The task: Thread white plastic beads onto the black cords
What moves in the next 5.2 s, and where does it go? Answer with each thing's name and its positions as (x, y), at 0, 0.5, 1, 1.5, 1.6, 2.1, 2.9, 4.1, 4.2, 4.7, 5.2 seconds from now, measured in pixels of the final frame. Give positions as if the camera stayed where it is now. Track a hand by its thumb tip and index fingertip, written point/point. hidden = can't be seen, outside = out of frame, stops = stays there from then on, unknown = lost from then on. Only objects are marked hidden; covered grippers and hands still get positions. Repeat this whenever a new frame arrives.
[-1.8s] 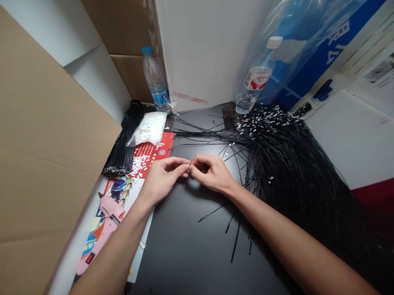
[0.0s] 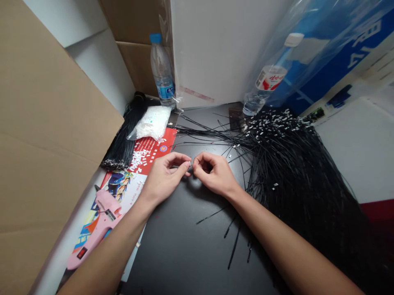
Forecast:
white plastic bead: (190, 164) (190, 164) (185, 162) (181, 159) (181, 159) (186, 161) (192, 162) stops
left hand: (193, 163)/(191, 162) (194, 165)/(189, 160) (190, 161)/(183, 160) (184, 156)/(178, 156) (184, 156)/(178, 156) (191, 161)/(185, 159) (195, 160)/(192, 160) (195, 161)/(194, 162) stops
right hand: (193, 167)/(194, 170) (192, 166)/(193, 169) (192, 165)/(190, 168) (204, 152)/(196, 158) (216, 144)/(199, 152) (187, 164)/(190, 166) (193, 164)/(197, 165) (191, 163)/(194, 169) (191, 163)/(194, 169) (189, 168)/(195, 168) (193, 167)/(193, 169)

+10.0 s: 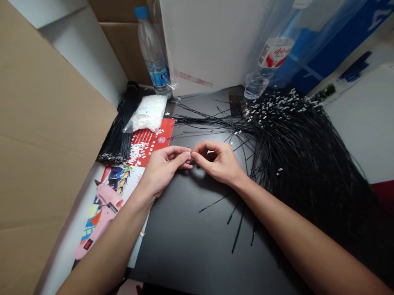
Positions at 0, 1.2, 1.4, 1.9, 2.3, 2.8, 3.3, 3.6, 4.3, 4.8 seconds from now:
left hand: (198, 153)/(192, 152) (194, 153)/(192, 153) (194, 152)/(192, 153) (196, 154)/(193, 154) (196, 151)/(191, 151) (192, 151)/(191, 150) (190, 154)/(191, 154) (190, 158)/(191, 158) stops

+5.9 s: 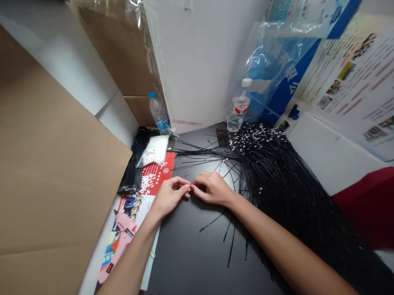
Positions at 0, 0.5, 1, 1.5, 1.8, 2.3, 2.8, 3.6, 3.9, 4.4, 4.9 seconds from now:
black cord: (191, 186) (191, 186) (191, 185) (190, 185) (191, 185) (192, 183) (200, 186) hidden hidden hidden hidden
black cord: hidden hidden hidden hidden hidden hidden hidden hidden hidden (177, 173) (188, 180)
left hand: (193, 185)/(190, 185) (194, 185)/(191, 185) (192, 184)/(190, 185) (190, 185)/(190, 186) (191, 185)/(190, 187) (181, 176)/(179, 176) (175, 173)/(175, 172) (175, 180)/(178, 179) (166, 179)/(171, 174) (174, 174)/(178, 175) (145, 182)/(153, 178)
right hand: (193, 187)/(192, 189) (192, 187)/(192, 190) (194, 188)/(192, 190) (192, 189)/(192, 191) (192, 189)/(191, 192) (189, 184)/(190, 184) (190, 168)/(193, 169) unknown

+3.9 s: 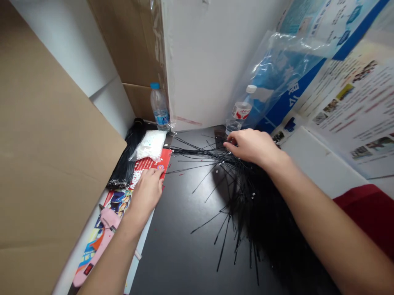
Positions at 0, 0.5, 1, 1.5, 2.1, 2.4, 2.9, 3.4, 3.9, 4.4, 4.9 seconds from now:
black cord: hidden (174, 171) (185, 179) (187, 179) (190, 177) (190, 178) (189, 178) (189, 179) (188, 179) stops
white plastic bead: hidden hidden hidden hidden hidden hidden hidden (170, 185) (171, 185) (181, 182) (184, 181)
left hand: (161, 176)/(166, 172) (171, 172)/(175, 173) (139, 177)/(147, 173) (140, 181)/(145, 176) (142, 179)/(143, 180) (143, 175)/(143, 176) (149, 179)/(148, 182) (167, 183)/(167, 186) (168, 182)/(171, 182) (182, 183)/(180, 183) (185, 182)/(185, 180)
right hand: (225, 146)/(231, 146) (174, 173)/(172, 172) (185, 180)/(185, 182) (188, 180)/(186, 183) (191, 179)/(189, 181) (191, 179)/(188, 180) (190, 180)/(187, 183) (190, 180)/(188, 183) (190, 181)/(187, 184) (190, 183)/(186, 181) (189, 184)/(186, 186)

